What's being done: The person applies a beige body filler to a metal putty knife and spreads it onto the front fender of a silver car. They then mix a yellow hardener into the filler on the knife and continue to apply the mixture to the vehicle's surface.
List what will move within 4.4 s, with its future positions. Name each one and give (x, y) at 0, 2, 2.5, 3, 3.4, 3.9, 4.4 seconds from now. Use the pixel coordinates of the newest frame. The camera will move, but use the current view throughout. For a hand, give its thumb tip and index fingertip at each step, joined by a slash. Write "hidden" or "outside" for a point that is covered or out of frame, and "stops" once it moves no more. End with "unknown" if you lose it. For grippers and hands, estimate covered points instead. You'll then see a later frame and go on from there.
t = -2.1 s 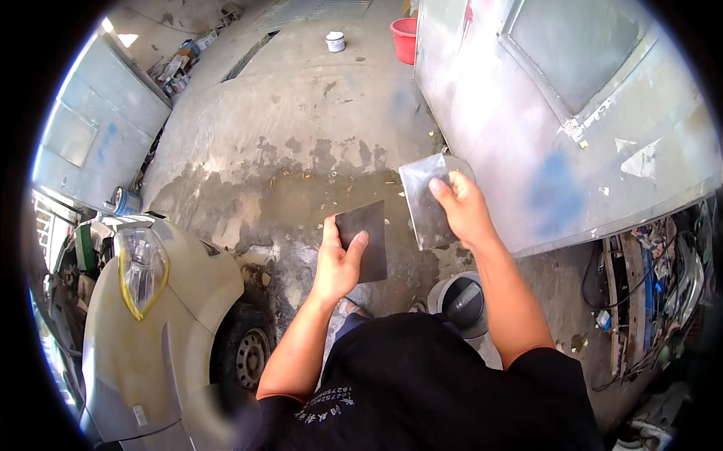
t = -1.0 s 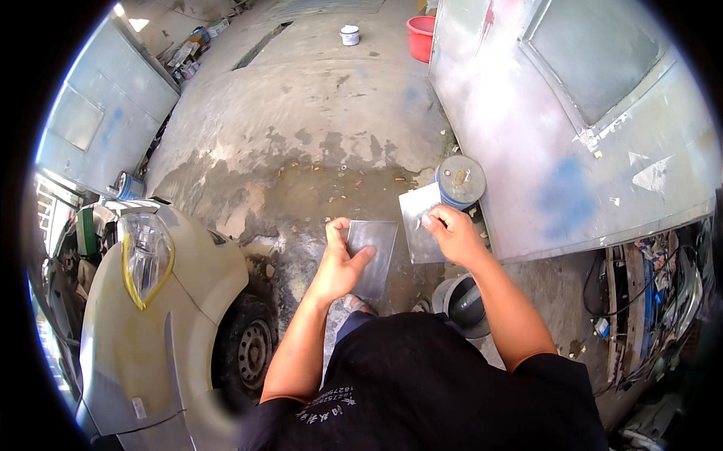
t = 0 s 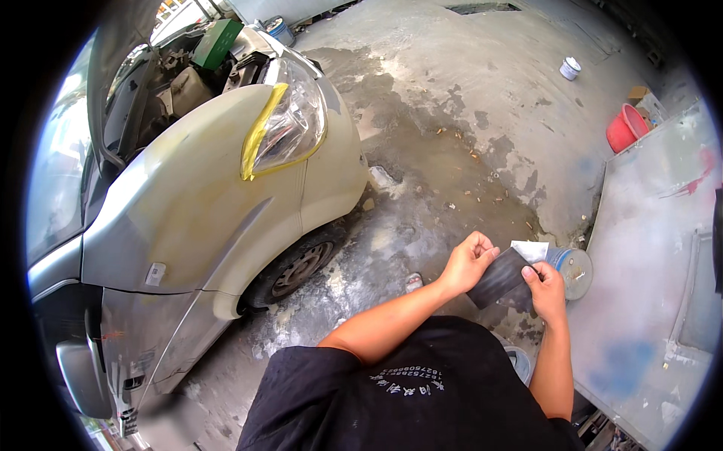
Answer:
dark steel putty scraper: (497, 280) (501, 246) (491, 240) (475, 220) (483, 198) (500, 189) (522, 186)
smudged steel putty scraper: (529, 257) (528, 207) (532, 181) (527, 184) (540, 201) (557, 226) (544, 185)
left hand: (493, 248)/(490, 252) (508, 206)/(504, 210) (487, 201)/(486, 217) (472, 208)/(469, 206) (482, 192)/(468, 183) (502, 181)/(490, 165) (521, 186)/(512, 173)
right hand: (524, 269)/(527, 277) (527, 205)/(533, 203) (533, 179)/(533, 175) (530, 184)/(522, 162) (524, 206)/(514, 187) (557, 218)/(538, 217) (548, 172)/(546, 169)

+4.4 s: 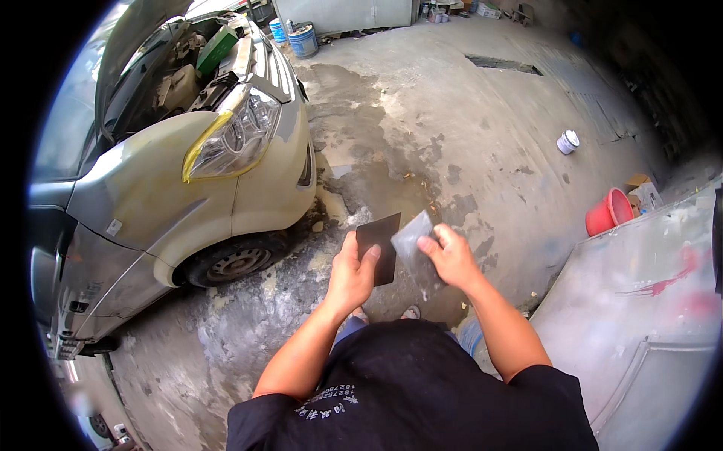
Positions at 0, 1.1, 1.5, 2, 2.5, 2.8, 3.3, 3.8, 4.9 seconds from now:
dark steel putty scraper: (378, 248) (422, 208) (426, 193) (406, 194) (411, 202) (411, 201) (420, 208) (421, 207) (424, 200)
smudged steel putty scraper: (419, 253) (416, 208) (420, 192) (402, 195) (407, 203) (406, 201) (415, 208) (416, 208) (419, 200)
left hand: (375, 248)/(373, 233) (397, 243)/(395, 255) (302, 200)/(292, 179) (211, 174)/(196, 173) (214, 156)/(199, 158) (219, 148)/(200, 147) (214, 151)/(195, 148) (279, 120)/(240, 102) (218, 127)/(182, 145)
right hand: (420, 240)/(433, 237) (444, 188)/(434, 202) (435, 179)/(428, 185) (412, 177)/(409, 189) (415, 186)/(416, 201) (414, 184)/(418, 200) (423, 191)/(427, 206) (423, 193)/(431, 208) (429, 184)/(432, 197)

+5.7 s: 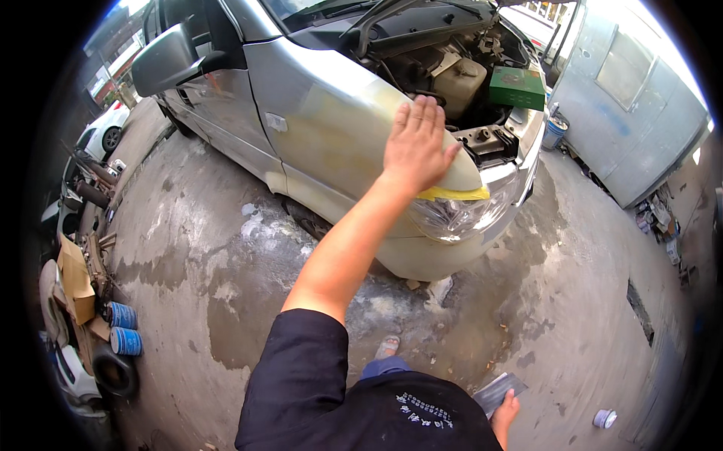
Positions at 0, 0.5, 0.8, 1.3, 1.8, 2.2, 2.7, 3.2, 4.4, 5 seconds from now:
dark steel putty scraper: (498, 395) (501, 392) (502, 387) (494, 385) (493, 385) (491, 388) (491, 394) (493, 393) (488, 400) (481, 409)
smudged steel putty scraper: (496, 391) (498, 389) (499, 385) (492, 382) (490, 382) (488, 386) (489, 392) (491, 391) (486, 398) (479, 407)
left hand: (456, 143)/(438, 107) (360, 133)/(321, 116) (336, 159)/(311, 156) (372, 118)/(323, 107) (359, 156)/(321, 142) (377, 153)/(338, 131) (332, 181)/(316, 179) (322, 180)/(312, 180) (384, 228)/(361, 208) (407, 247)/(388, 223)
right hand: (513, 390)/(504, 400) (514, 386)/(505, 397) (514, 380)/(508, 395) (506, 378)/(501, 392) (506, 378)/(502, 394) (503, 384)/(498, 399) (503, 390)/(500, 405) (505, 387)/(501, 403) (498, 395)/(493, 410) (492, 405)/(485, 420)

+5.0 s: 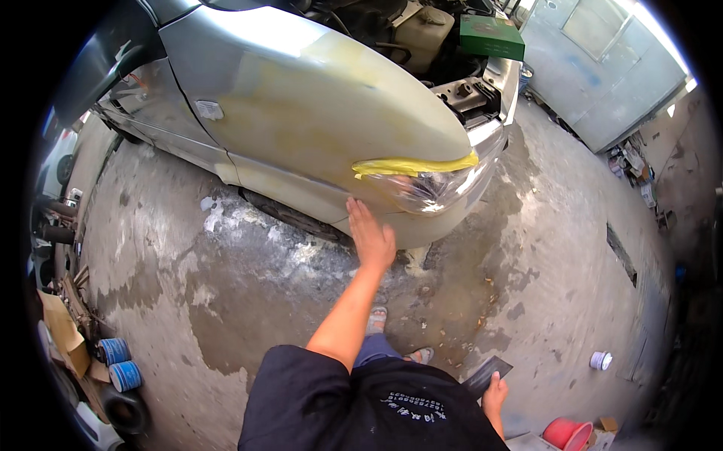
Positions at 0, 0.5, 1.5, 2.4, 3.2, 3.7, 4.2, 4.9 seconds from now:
dark steel putty scraper: (486, 378) (478, 394) (494, 436) (557, 423) (649, 371) (665, 350) (670, 347) (672, 349)
smudged steel putty scraper: (483, 375) (477, 392) (495, 434) (558, 422) (648, 375) (662, 363) (667, 368) (672, 352)
left hand: (383, 225)/(358, 201) (378, 236)/(356, 211) (465, 341)/(450, 343) (575, 319)/(566, 322) (651, 366)/(649, 365) (668, 341)/(667, 342) (672, 344)/(672, 338) (674, 346)/(673, 340)
right hand: (497, 372)/(492, 387) (488, 390)/(480, 403) (501, 440)/(490, 443) (560, 426)/(557, 424) (650, 372)/(645, 380) (664, 364)/(660, 365) (668, 365)/(667, 361) (675, 348)/(672, 349)

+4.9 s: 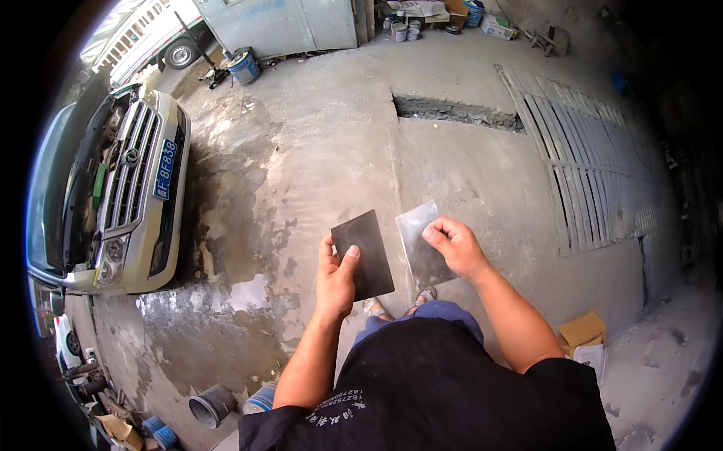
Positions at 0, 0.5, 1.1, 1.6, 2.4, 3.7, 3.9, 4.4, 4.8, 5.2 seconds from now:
dark steel putty scraper: (364, 255) (351, 278) (363, 293) (315, 275) (321, 265) (322, 268) (320, 263) (322, 265) (319, 271) (324, 296)
smudged steel putty scraper: (426, 246) (396, 247) (359, 249) (419, 244) (355, 319) (360, 309) (358, 310) (357, 320) (359, 329) (359, 296)
left hand: (354, 247)/(347, 233) (334, 273)/(329, 252) (357, 272)/(361, 262) (303, 266)/(316, 252) (298, 262)/(329, 252) (291, 289)/(319, 245) (315, 317)/(307, 238) (329, 315)/(305, 235) (336, 323)/(308, 239) (338, 308)/(324, 262)
right hand: (426, 234)/(426, 236) (361, 269)/(375, 271) (364, 265)/(371, 258) (411, 231)/(420, 231) (346, 303)/(330, 297) (358, 293)/(338, 279) (352, 288)/(325, 276) (350, 295)/(321, 282) (351, 299)/(321, 284) (363, 281)/(338, 270)

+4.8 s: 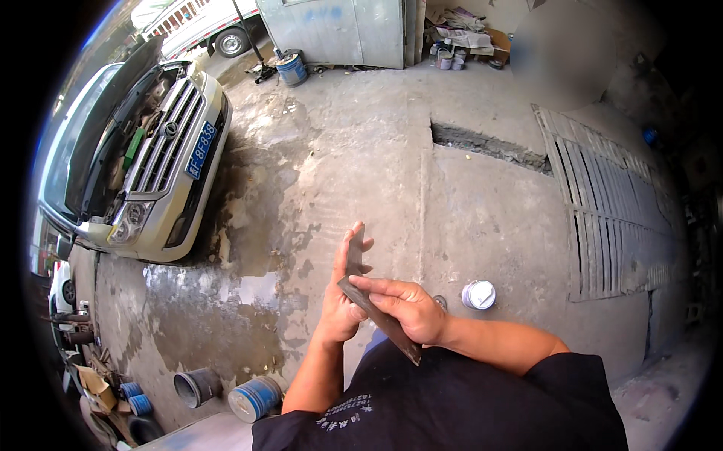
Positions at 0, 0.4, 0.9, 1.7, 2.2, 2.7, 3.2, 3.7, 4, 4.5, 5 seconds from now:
dark steel putty scraper: (356, 257) (351, 285) (355, 295) (354, 270) (379, 283) (364, 273) (369, 281) (371, 281) (357, 272) (374, 282) (394, 296)
smudged steel putty scraper: (380, 319) (385, 289) (407, 263) (413, 274) (416, 281) (413, 288) (429, 242) (418, 286) (427, 295) (441, 254) (384, 249)
left hand: (364, 304)/(348, 229) (362, 298)/(357, 254) (350, 285)/(361, 261) (348, 264)/(336, 250) (376, 277)/(371, 257) (358, 272)/(354, 246) (360, 275)/(360, 252) (368, 274)/(360, 251) (357, 267)/(347, 249) (371, 276)/(368, 258) (392, 293)/(392, 273)
right hand: (378, 290)/(353, 271) (391, 276)/(371, 262) (411, 259)/(411, 217) (410, 273)/(401, 259) (402, 267)/(409, 268) (405, 282)/(412, 272) (427, 227)/(425, 216) (411, 270)/(405, 266) (425, 275)/(417, 272) (445, 232)/(441, 233) (392, 264)/(395, 255)

